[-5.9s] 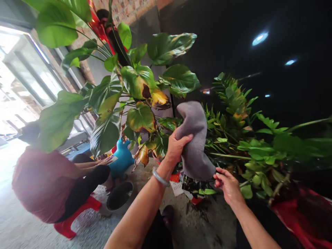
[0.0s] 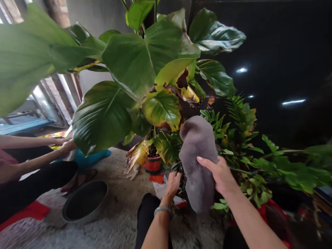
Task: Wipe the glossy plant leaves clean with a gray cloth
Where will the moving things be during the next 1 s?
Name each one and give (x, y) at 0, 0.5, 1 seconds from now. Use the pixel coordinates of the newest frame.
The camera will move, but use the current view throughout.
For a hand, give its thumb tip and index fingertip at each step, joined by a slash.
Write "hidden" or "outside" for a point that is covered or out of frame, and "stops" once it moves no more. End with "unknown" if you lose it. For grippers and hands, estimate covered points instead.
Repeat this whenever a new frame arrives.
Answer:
gray cloth: (199, 163) (197, 174) (209, 194)
right hand: (195, 158)/(197, 161) (195, 174)/(197, 178) (207, 187)/(209, 188)

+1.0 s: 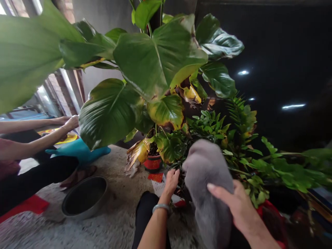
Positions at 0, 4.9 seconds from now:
gray cloth: (209, 192) (202, 203)
right hand: (207, 186)/(208, 187) (201, 192)/(199, 187)

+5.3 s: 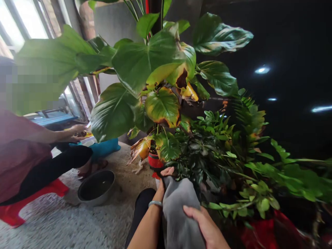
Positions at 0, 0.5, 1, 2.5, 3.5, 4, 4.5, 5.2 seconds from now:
gray cloth: (182, 213) (191, 209) (212, 202) (189, 209) (223, 245) (222, 238) (215, 239) (218, 222)
left hand: (175, 166)/(173, 172) (178, 166)/(175, 173) (179, 166)/(176, 173) (176, 167)/(174, 169) (210, 241)/(205, 208) outside/(209, 221) (205, 210)/(197, 202) (223, 220)/(209, 210)
right hand: (186, 202)/(186, 201) (194, 196)/(194, 199) (217, 183)/(216, 186) (196, 215)/(195, 207) (206, 217)/(193, 208) (222, 214)/(215, 206) (227, 214)/(214, 205) (222, 217)/(212, 211)

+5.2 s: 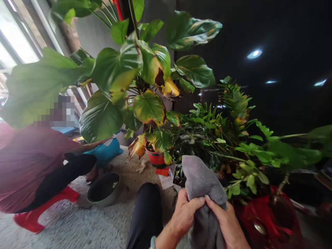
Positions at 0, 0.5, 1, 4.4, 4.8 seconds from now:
gray cloth: (203, 199) (206, 186) (195, 185) (189, 171) (179, 195)
left hand: (205, 196)/(197, 191) (181, 161)/(178, 154) (179, 163)/(179, 159) (175, 161)/(174, 165) (175, 161)/(174, 165)
right hand: (205, 194)/(200, 192) (205, 172)/(202, 168) (210, 165)/(208, 159) (192, 172)/(195, 169) (184, 189)/(184, 190)

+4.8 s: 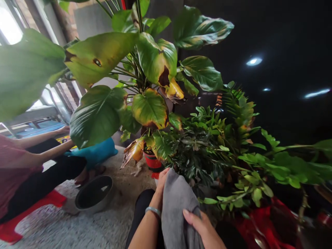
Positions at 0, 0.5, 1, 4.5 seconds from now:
gray cloth: (179, 210) (200, 205) (208, 207) (189, 198)
right hand: (186, 203)/(185, 203) (207, 187)/(199, 181) (217, 183)/(207, 182) (194, 197)/(190, 183)

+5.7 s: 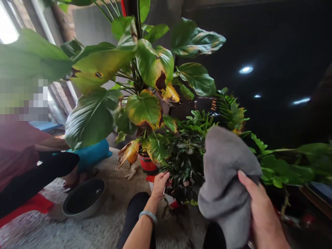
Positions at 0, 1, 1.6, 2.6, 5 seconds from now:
gray cloth: (228, 183) (217, 209) (228, 194) (202, 221) (187, 206)
left hand: (172, 172)/(170, 174) (176, 176)/(175, 174) (179, 173)/(174, 183) (178, 177)/(177, 181) unknown
right hand: (235, 171)/(231, 168) (222, 187)/(214, 185) (238, 172)/(228, 172) (205, 198)/(198, 196) (191, 211)/(184, 194)

